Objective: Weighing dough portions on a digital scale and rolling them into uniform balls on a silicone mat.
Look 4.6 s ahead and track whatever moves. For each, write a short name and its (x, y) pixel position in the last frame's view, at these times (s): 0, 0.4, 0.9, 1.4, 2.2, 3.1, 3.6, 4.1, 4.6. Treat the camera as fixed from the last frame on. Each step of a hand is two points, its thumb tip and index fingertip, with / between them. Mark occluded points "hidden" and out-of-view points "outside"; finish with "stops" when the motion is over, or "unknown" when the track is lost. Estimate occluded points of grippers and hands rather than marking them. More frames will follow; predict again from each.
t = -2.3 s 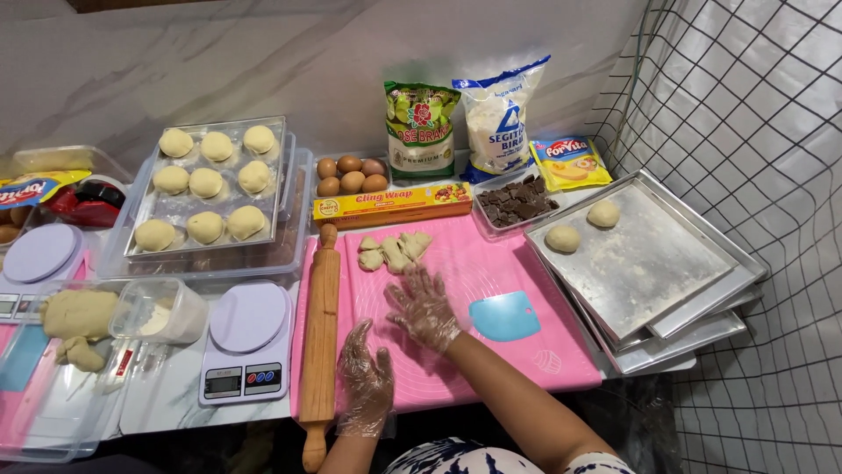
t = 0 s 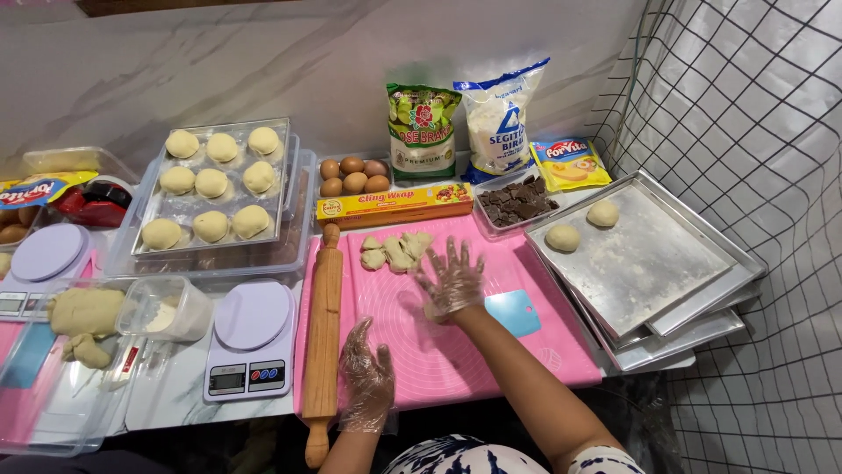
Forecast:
right hand: (418, 277)/(429, 245) (389, 354)/(396, 321) (436, 322)/(437, 290) (402, 297)/(424, 249) (420, 318)/(415, 296) (406, 356)/(396, 324) (432, 327)/(425, 315) (414, 274)/(419, 241) (423, 354)/(409, 336)

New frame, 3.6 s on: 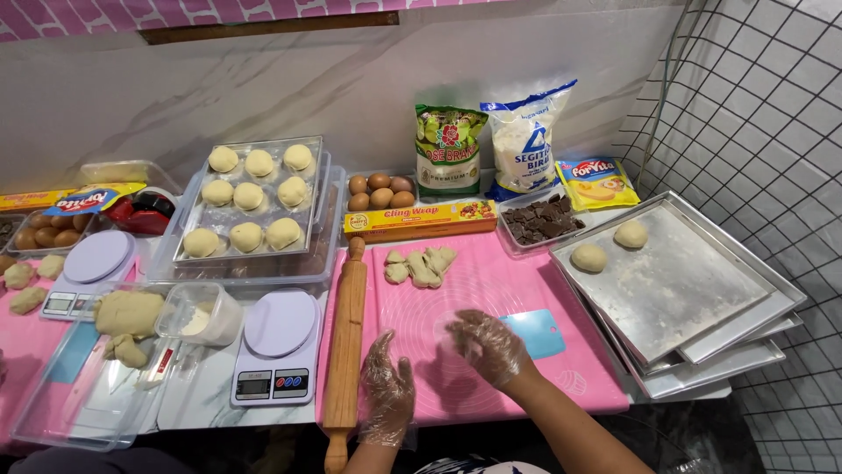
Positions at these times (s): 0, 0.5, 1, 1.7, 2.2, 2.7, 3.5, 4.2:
small dough ball: hidden (456, 334) (454, 332) (451, 329) (461, 346) (469, 360) hidden hidden
right hand: (453, 344)/(446, 331) (436, 291)/(442, 258) (443, 371)/(429, 352) (457, 304)/(457, 271) (415, 358)/(414, 320) (461, 368)/(456, 352) (433, 307)/(435, 280) (463, 347)/(448, 329)

